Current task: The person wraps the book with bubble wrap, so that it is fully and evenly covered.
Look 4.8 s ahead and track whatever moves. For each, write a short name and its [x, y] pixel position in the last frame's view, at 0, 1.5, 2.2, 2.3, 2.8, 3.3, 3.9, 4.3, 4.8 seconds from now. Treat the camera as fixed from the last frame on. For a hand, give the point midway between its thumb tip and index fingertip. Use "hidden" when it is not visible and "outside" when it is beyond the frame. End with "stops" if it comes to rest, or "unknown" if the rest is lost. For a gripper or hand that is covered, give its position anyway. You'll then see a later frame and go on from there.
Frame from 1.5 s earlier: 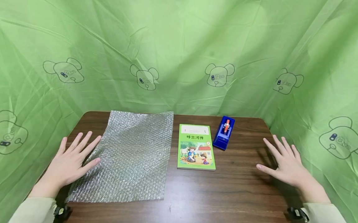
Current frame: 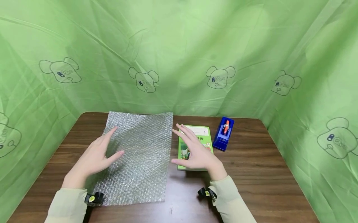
clear bubble wrap sheet: [132, 154] [134, 154] [134, 155] [134, 155] [135, 156] [138, 155] [139, 155] stops
left hand: [117, 140] [117, 150] [117, 154] [116, 154] [115, 155] [112, 152] [112, 150] [113, 150] [116, 152]
right hand: [171, 146] [158, 153] [154, 159] [154, 160] [154, 162] [155, 162] [156, 163] stops

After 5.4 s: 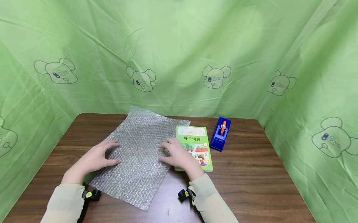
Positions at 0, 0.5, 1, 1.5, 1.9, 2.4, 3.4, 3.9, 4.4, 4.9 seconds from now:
right hand: [157, 155] [156, 155] [156, 156] [156, 156] [157, 156] [156, 156] [156, 157] [159, 157] [160, 156] [169, 154]

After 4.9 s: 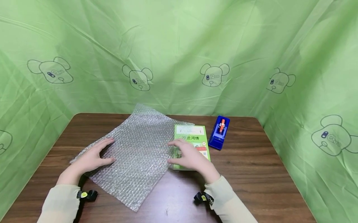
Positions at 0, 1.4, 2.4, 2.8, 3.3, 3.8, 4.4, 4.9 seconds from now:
right hand: [167, 153] [205, 155] [200, 153] [199, 152] [199, 152] [200, 150] [199, 147] [201, 142]

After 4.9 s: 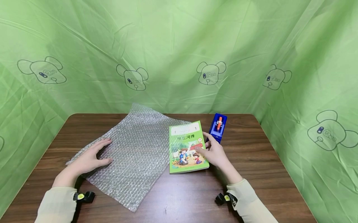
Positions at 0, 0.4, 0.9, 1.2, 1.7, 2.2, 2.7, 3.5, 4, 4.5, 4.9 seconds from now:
clear bubble wrap sheet: [133, 152] [133, 152] [133, 152] [133, 152] [132, 152] [135, 152] [147, 150] [151, 150] stops
green illustrated book: [187, 146] [193, 146] [202, 142] [205, 137] [207, 132] [198, 130] [187, 123] [174, 126] [162, 132] [155, 138] [153, 141]
left hand: [109, 151] [109, 151] [109, 152] [109, 152] [109, 151] [110, 153] [122, 151] [125, 150] stops
right hand: [199, 140] [203, 139] [211, 133] [217, 129] [221, 125] [212, 122] [201, 114] [187, 117] [174, 124] [167, 131] [165, 136]

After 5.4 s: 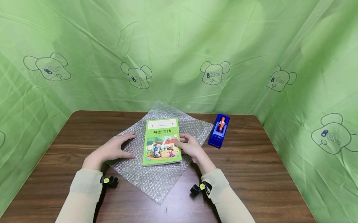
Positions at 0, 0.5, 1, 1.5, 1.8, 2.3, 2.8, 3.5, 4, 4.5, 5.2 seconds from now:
right hand: [174, 140] [175, 141] [174, 144] [174, 145] [173, 143] [173, 142] [175, 142] [171, 150] stops

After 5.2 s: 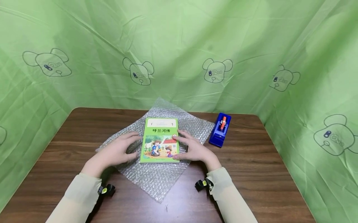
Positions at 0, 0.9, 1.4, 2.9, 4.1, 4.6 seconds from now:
left hand: [138, 146] [150, 173] [152, 171] [150, 147] stops

